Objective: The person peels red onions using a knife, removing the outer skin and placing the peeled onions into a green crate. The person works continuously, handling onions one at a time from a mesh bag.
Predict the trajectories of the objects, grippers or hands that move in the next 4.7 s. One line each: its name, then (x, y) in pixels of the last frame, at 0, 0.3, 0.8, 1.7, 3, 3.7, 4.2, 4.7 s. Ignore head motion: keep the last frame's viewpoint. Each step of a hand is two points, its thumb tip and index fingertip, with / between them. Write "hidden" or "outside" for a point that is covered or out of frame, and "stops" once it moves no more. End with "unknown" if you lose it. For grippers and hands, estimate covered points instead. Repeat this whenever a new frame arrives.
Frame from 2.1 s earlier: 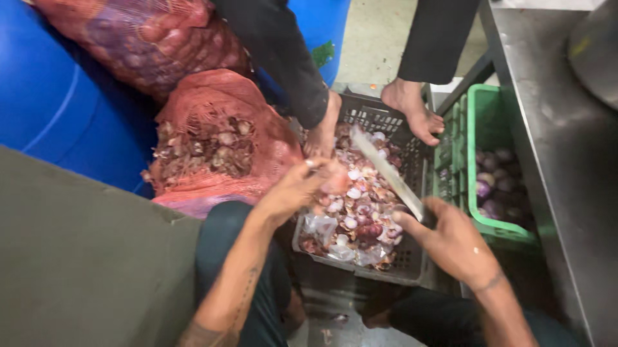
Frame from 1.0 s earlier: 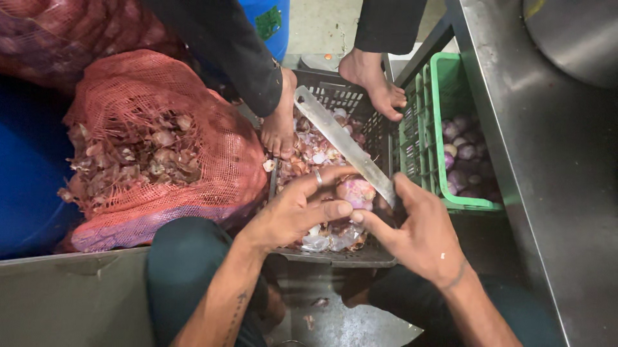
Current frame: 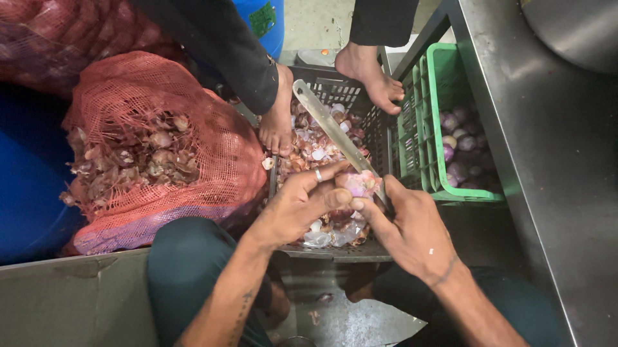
long knife with black handle: (348, 147) (341, 153) (340, 151) (364, 132) (358, 141) (352, 137) (355, 134) (381, 126)
small red onion: (356, 186) (352, 184) (346, 181) (349, 177) (354, 177) (362, 179) (327, 153) (346, 168)
left hand: (343, 194)/(356, 167) (345, 194)/(358, 166) (354, 198)/(356, 167) (338, 179)/(347, 163) (349, 190)/(354, 153) (355, 192)/(358, 157) (335, 169)/(322, 135) (345, 188)/(345, 149)
right hand: (359, 205)/(378, 204) (357, 200)/(370, 200) (366, 187)/(364, 187) (359, 197)/(368, 173) (371, 189)/(389, 200) (371, 183)/(378, 197) (378, 182)/(377, 203) (382, 178)/(409, 190)

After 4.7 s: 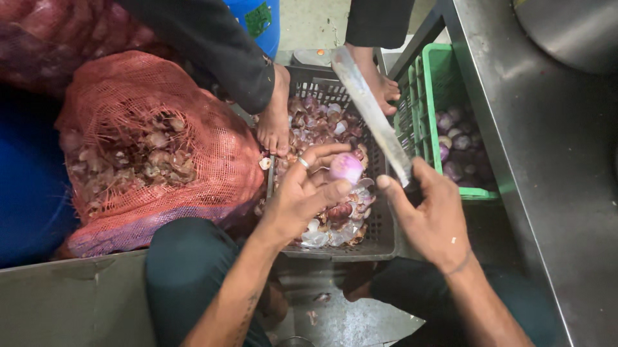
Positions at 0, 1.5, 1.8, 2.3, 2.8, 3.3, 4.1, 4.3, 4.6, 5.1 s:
long knife with black handle: (380, 127) (343, 146) (348, 147) (345, 157) (380, 139) (375, 146) (398, 130) (416, 121) (439, 117) (466, 102)
small red onion: (346, 169) (349, 188) (357, 193) (339, 178) (336, 171) (356, 195) (359, 185) (358, 182) (359, 182) (353, 181)
left hand: (345, 188)/(344, 149) (351, 209)/(360, 171) (351, 211)/(359, 176) (351, 199)/(345, 162) (347, 191)/(329, 160) (367, 220)/(360, 184) (367, 204)/(358, 169) (355, 195)/(356, 166) (351, 190)/(363, 163) (339, 182)/(356, 167)
right hand: (381, 179)/(408, 191) (371, 186)/(381, 202) (379, 183)/(385, 217) (378, 189)/(391, 222) (383, 186)/(392, 203) (375, 202)/(369, 194) (386, 191)/(384, 188) (398, 182)/(394, 186) (420, 169)/(414, 171) (435, 159)/(430, 158)

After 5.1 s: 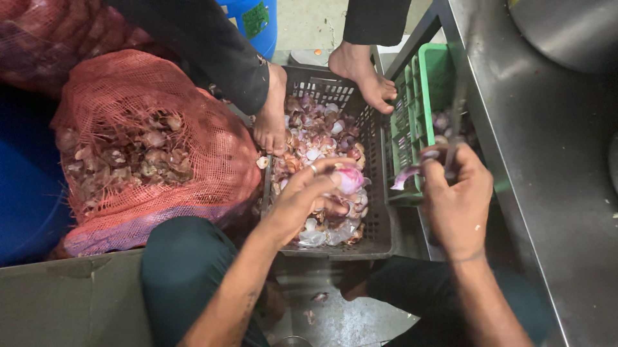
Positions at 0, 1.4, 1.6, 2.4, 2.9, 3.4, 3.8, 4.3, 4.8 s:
long knife with black handle: (460, 101) (426, 129) (388, 150) (331, 263) (322, 255) (337, 231) (361, 148) (331, 150) (362, 130)
small red onion: (349, 179) (345, 175) (314, 156) hidden hidden hidden hidden hidden hidden
larger red onion: hidden hidden hidden hidden hidden (215, 161) (306, 162) (328, 192) (350, 183)
left hand: (335, 180)/(352, 166) (351, 194)/(348, 162) (329, 168)/(312, 138) (269, 172)/(267, 168) (182, 114)/(171, 110) (208, 143)/(227, 157) (291, 136)/(321, 164) (308, 158)/(343, 175) (354, 210)/(353, 168)
right hand: (430, 157)/(424, 156) (399, 174)/(398, 178) (383, 192)/(402, 187) (345, 286)/(359, 271) (333, 282)/(358, 264) (348, 245)/(368, 250) (384, 185)/(377, 205) (329, 224)/(352, 174) (358, 193)/(368, 177)

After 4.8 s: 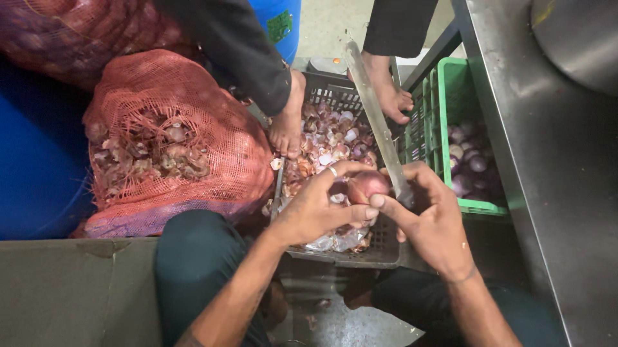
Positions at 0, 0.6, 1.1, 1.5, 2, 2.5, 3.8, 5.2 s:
long knife with black handle: (383, 137) (388, 136) (429, 127) (386, 147) (344, 162) (343, 165) (347, 149) (371, 146)
larger red onion: (368, 189) (368, 188) (349, 169) (331, 183) (341, 202) (342, 202) (345, 195) (361, 191)
left hand: (371, 216)/(371, 174) (373, 218)/(376, 161) (340, 178)/(354, 155) (317, 155)/(345, 168) (333, 171)/(355, 178) (330, 174)/(348, 181) (335, 168)/(357, 185) (352, 183)/(362, 180)
right hand: (375, 199)/(385, 184) (378, 202)/(384, 180) (398, 183)/(405, 180) (405, 189)/(388, 207) (337, 231)/(365, 211) (336, 227)/(360, 217) (364, 192)/(365, 215) (360, 213)/(373, 181)

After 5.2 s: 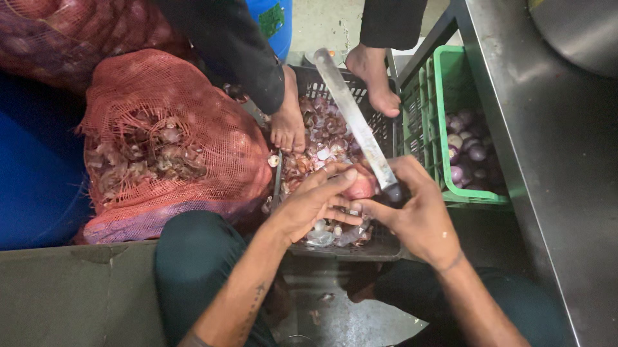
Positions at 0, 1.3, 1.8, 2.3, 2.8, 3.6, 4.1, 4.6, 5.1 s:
long knife with black handle: (365, 137) (400, 120) (388, 124) (383, 126) (357, 145) (383, 127) (359, 141) stops
left hand: (349, 176)/(359, 172) (362, 208)/(366, 165) (352, 189)/(342, 157) (355, 189)/(348, 162) (366, 212)/(350, 180) (363, 200)/(349, 167) (360, 204)/(342, 178) (352, 180)/(352, 170) (356, 183)/(358, 175)
right hand: (357, 205)/(369, 172) (387, 176)/(386, 173) (380, 183)/(389, 162) (368, 200)/(371, 163) (371, 214)/(370, 188) (383, 197)/(383, 177) (377, 197)/(380, 181) (365, 211)/(373, 172) (374, 202)/(378, 180)

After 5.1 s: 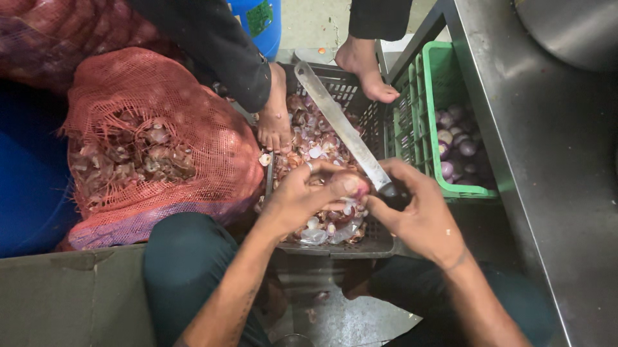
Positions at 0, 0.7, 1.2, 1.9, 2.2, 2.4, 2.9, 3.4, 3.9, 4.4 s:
long knife with black handle: (351, 137) (350, 139) (323, 149) (313, 160) (312, 161) (322, 152) (335, 145) (371, 126) (341, 140) (345, 142)
larger red onion: (349, 187) (316, 181) (322, 189) (323, 190) (324, 186) (336, 186) (319, 157) (339, 167) (328, 155) (345, 169)
left hand: (345, 182)/(348, 174) (304, 154)/(334, 161) (312, 167)/(333, 163) (315, 168)/(338, 177) (312, 169)/(334, 171) (324, 167)/(348, 175) (297, 143)/(322, 148) (326, 166)/(328, 148) (303, 149)/(327, 149) (319, 156)/(351, 159)
right hand: (363, 200)/(367, 178) (356, 181)/(362, 194) (318, 214)/(345, 191) (318, 209)/(342, 213) (326, 203)/(336, 214) (337, 187)/(341, 214) (358, 189)/(348, 182) (361, 185)/(379, 185) (368, 190)/(375, 196) (353, 190)/(373, 190)

